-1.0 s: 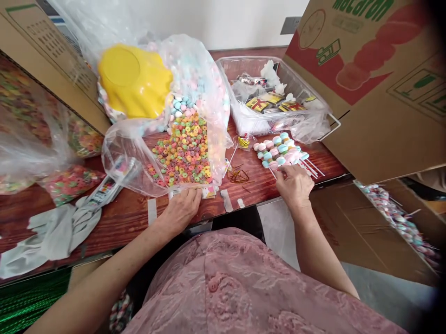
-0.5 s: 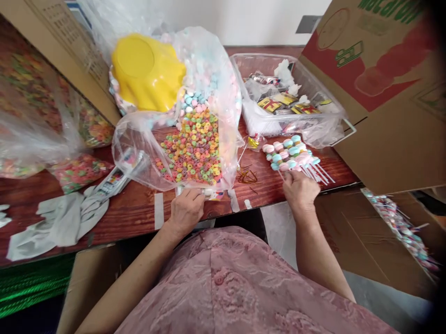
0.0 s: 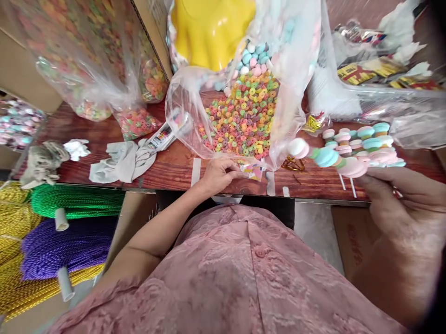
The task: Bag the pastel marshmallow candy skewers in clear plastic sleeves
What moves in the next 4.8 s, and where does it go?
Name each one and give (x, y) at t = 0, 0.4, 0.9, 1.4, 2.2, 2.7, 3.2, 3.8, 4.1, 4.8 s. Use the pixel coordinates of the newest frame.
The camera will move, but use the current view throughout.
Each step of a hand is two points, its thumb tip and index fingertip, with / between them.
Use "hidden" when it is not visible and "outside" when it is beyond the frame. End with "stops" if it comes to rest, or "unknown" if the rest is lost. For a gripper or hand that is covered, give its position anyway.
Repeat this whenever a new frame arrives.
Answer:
white, blue and pink marshmallow skewer: (328, 158) (291, 182) (288, 180) (278, 187) (269, 182) (271, 172) (261, 162) (245, 161) (242, 164) (249, 126)
clear printed plastic sleeve: (242, 168) (239, 172) (239, 171) (242, 172) (238, 173) (238, 168) (235, 156) (230, 159) (227, 161) (221, 109)
left hand: (241, 172)/(238, 175) (240, 176)/(240, 176) (241, 177)/(241, 177) (242, 177)/(241, 179) (262, 191)/(257, 183) (259, 184)/(249, 174) (250, 168)/(241, 161) (251, 172)/(242, 166) (244, 173)/(238, 171) (257, 157)/(242, 148)
right hand: (354, 178)/(353, 168) (324, 195)/(318, 192) (324, 193)/(319, 191) (318, 199)/(311, 196) (317, 194)/(297, 194) (327, 176)/(311, 185) (298, 169)/(297, 179) (277, 164)/(272, 170) (275, 163)/(275, 171) (275, 143)/(267, 144)

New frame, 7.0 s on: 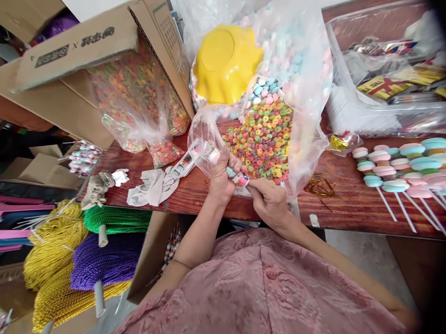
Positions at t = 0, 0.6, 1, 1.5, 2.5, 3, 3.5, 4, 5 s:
white, blue and pink marshmallow skewer: (231, 173) (222, 171) (227, 173) (227, 172) (246, 185) (249, 182) (253, 191) (257, 190) (245, 215)
clear printed plastic sleeve: (218, 160) (211, 163) (215, 165) (218, 162) (244, 185) (249, 186) (253, 194) (257, 193) (241, 220)
left hand: (223, 142)/(228, 167) (205, 139)/(213, 161) (223, 148)/(222, 164) (230, 150)/(233, 168) (262, 177)/(253, 182) (246, 174)/(248, 172) (251, 179)/(258, 180) (261, 188)/(266, 192) (271, 199)/(265, 211)
right hand: (252, 186)/(243, 188) (251, 192)/(245, 194) (256, 191)/(252, 198) (244, 192)/(246, 201) (260, 181)/(246, 174) (253, 180)/(249, 182) (259, 179)/(251, 177) (258, 180)/(250, 179) (272, 185)/(273, 194)

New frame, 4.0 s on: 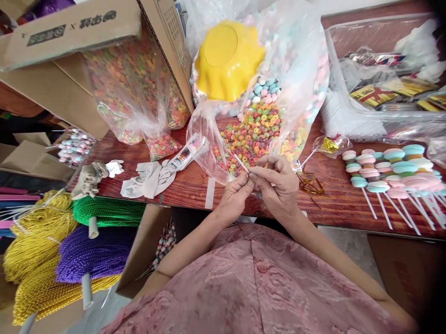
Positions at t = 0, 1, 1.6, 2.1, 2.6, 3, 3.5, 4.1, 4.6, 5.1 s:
white, blue and pink marshmallow skewer: (252, 183) (240, 207) (240, 216) (251, 200) (254, 194) (256, 189) (249, 188) (250, 184) (258, 183) (243, 209)
clear printed plastic sleeve: (252, 186) (236, 212) (237, 218) (248, 201) (252, 196) (254, 191) (247, 189) (248, 186) (256, 185) (238, 209)
gold twist tie: hidden hidden hidden hidden (323, 201) (273, 181) (268, 178) (267, 169) (273, 170) (265, 204)
left hand: (257, 180)/(261, 186) (266, 191)/(259, 203) (266, 208)/(253, 214) (267, 202)/(263, 209) (276, 189)/(263, 200) (278, 184)/(274, 195) (265, 182)/(258, 191) (266, 174)/(258, 187) (274, 176)/(267, 189) (264, 214)/(261, 217)
right hand: (254, 174)/(247, 172) (267, 180)/(268, 189) (273, 208)/(263, 207) (295, 197)/(290, 198) (322, 202)/(318, 207) (278, 187)/(270, 179) (274, 184)/(263, 178) (271, 180)/(275, 179) (275, 183)/(277, 184) (281, 217)/(268, 219)

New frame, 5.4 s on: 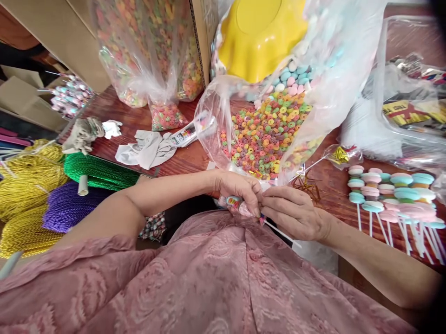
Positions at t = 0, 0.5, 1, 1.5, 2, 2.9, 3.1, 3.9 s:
white, blue and pink marshmallow skewer: (237, 205) (243, 185) (250, 163) (227, 185) (116, 201) hidden hidden hidden
clear printed plastic sleeve: (231, 203) (238, 184) (245, 165) (223, 185) (110, 202) hidden hidden hidden
gold twist tie: (260, 208) (263, 185) (265, 161) (242, 182) (133, 202) hidden hidden hidden
left hand: (258, 224)/(254, 220) (279, 208)/(266, 214) (272, 167)/(278, 151) (230, 184)/(237, 184) (127, 211)/(125, 208) (242, 190)/(239, 193) (249, 185)/(249, 187) (251, 181)/(253, 182)
right hand: (268, 218)/(260, 216) (282, 171)/(280, 182) (273, 167)/(270, 176) (238, 189)/(245, 194) (218, 209)/(213, 209) (295, 204)/(290, 189) (281, 184)/(273, 178) (364, 216)/(352, 210)

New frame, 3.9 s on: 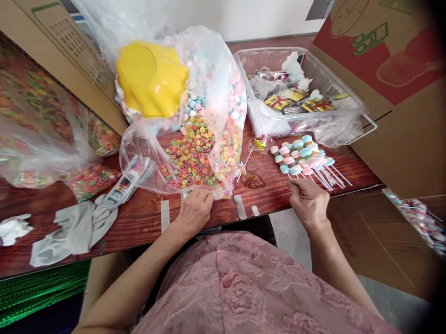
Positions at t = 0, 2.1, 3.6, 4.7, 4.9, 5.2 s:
pink, white and blue marshmallow skewer: (289, 161) (240, 204) (218, 205) (212, 218) stops
clear printed plastic sleeve: (209, 194) (209, 201) (199, 206) (197, 217) stops
left hand: (207, 200)/(210, 200) (208, 204)/(213, 205) (215, 215)/(207, 206) (223, 235)/(223, 217) (221, 229)/(222, 210) (220, 226)/(220, 198)
right hand: (291, 184)/(284, 183) (286, 200)/(277, 203) (250, 196)/(251, 200) (242, 208)/(238, 211) (247, 199)/(243, 206) (250, 202)/(242, 209)

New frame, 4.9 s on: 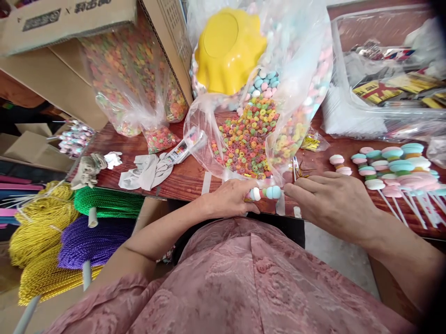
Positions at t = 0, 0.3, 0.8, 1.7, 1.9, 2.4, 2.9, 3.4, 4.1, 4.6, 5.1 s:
pink, white and blue marshmallow skewer: (256, 194) (254, 196) (259, 195) (257, 175) (261, 163) (236, 148) (215, 146) (221, 145) (218, 149) (220, 150) (224, 144)
clear printed plastic sleeve: (238, 191) (237, 193) (242, 198) (221, 153) (233, 138) (204, 128) (195, 124) (198, 128) (199, 128) (204, 135) (211, 129)
left hand: (258, 212)/(263, 196) (258, 209)/(265, 184) (261, 224)/(271, 172) (259, 173)/(284, 163) (263, 182)/(264, 146) (209, 109)/(217, 120) (193, 98)/(201, 120) (210, 111)/(211, 127) (209, 110)/(211, 127) (215, 119)/(217, 136) (224, 130)/(224, 139)
right hand: (302, 192)/(293, 198) (303, 196)/(290, 201) (299, 194)/(287, 190) (276, 189)/(272, 194) (278, 184)/(272, 185) (264, 170)/(259, 166) (240, 172)/(229, 166) (240, 167)/(237, 170) (232, 171)/(233, 179) (238, 171)/(233, 176) (238, 162)/(235, 166)

